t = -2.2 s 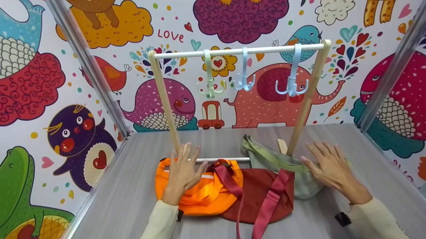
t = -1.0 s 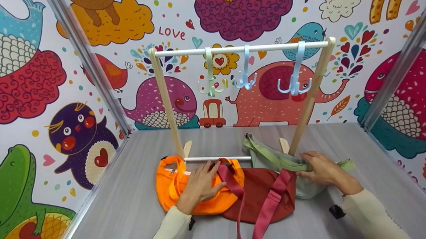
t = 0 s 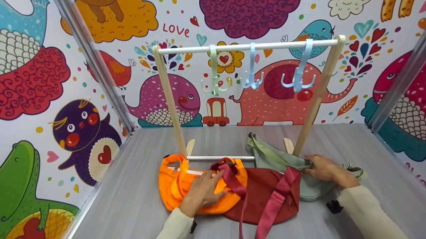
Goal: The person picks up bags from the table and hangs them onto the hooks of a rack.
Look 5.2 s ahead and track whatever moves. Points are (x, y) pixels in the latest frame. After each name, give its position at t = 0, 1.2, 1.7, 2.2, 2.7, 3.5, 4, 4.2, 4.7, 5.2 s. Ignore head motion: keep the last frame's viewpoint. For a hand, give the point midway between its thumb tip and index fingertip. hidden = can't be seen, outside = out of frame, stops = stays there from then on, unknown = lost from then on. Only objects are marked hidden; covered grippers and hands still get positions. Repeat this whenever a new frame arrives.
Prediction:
sage green shoulder bag: (298, 173) (296, 168) (296, 161) (293, 155) (288, 160) (277, 183) (274, 190) stops
right hand: (302, 167) (302, 160) (304, 153) (308, 146) (302, 149) (287, 169) (284, 180) stops

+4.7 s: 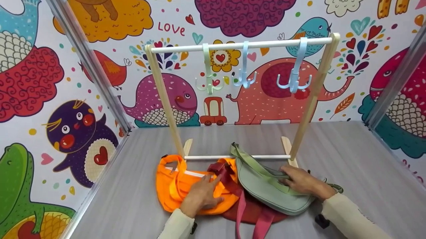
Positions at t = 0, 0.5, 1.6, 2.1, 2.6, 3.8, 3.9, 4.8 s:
sage green shoulder bag: (272, 190) (272, 191) (273, 193) (273, 193) (275, 194) (285, 204) stops
left hand: (223, 190) (222, 190) (225, 189) (230, 182) (248, 172) (268, 173) (268, 172) (267, 165)

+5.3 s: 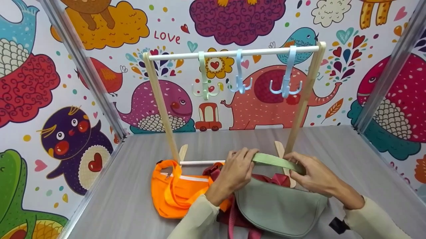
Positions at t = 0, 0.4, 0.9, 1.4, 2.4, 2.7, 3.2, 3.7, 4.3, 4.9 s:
sage green shoulder bag: (280, 209) (278, 209) (278, 209) (278, 209) (284, 208) (284, 204) (283, 194) stops
left hand: (257, 159) (252, 155) (247, 148) (244, 151) (254, 140) (256, 134) (257, 126) (257, 123) (259, 121) (261, 123)
right hand: (285, 170) (296, 159) (306, 149) (314, 142) (309, 125) (309, 118) (312, 109) (313, 106) (310, 107) (308, 109)

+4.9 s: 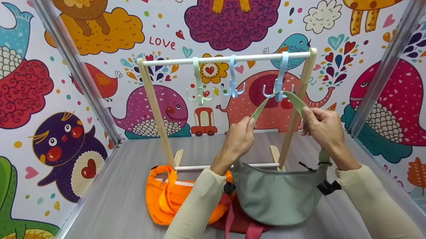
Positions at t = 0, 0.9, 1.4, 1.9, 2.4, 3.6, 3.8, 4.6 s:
sage green shoulder bag: (278, 197) (277, 197) (278, 201) (278, 204) (280, 204) (280, 206) stops
left hand: (255, 128) (256, 133) (259, 139) (262, 143) (263, 144) (257, 136) (255, 138) (237, 150)
right hand: (301, 114) (301, 118) (295, 125) (290, 128) (288, 130) (298, 121) (302, 121) (294, 132)

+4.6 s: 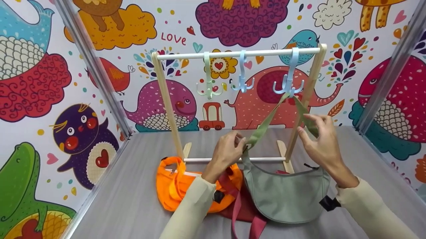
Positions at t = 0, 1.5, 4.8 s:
dark red shoulder bag: (246, 208) (246, 208) (230, 186)
left hand: (245, 142) (225, 181) unknown
right hand: (301, 125) (243, 186) (224, 143)

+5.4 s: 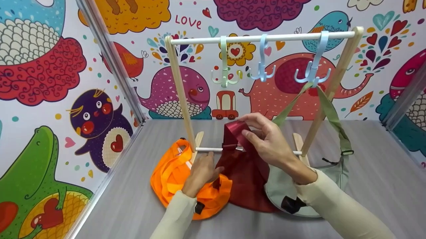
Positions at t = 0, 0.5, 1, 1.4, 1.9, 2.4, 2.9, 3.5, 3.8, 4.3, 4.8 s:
dark red shoulder bag: (244, 178) (243, 169) (237, 160) (231, 157) (217, 154) (207, 151) (204, 150) (215, 156) (224, 158) (231, 163) (222, 177)
left hand: (218, 167) (220, 155) (215, 138) (210, 132) (201, 125) (195, 121) (198, 118) (199, 114) (211, 118) (220, 128) (207, 144)
right hand: (240, 129) (250, 126) (260, 119) (266, 117) (267, 116) (269, 117) (276, 117) (294, 115) (310, 106) (301, 105) (268, 126)

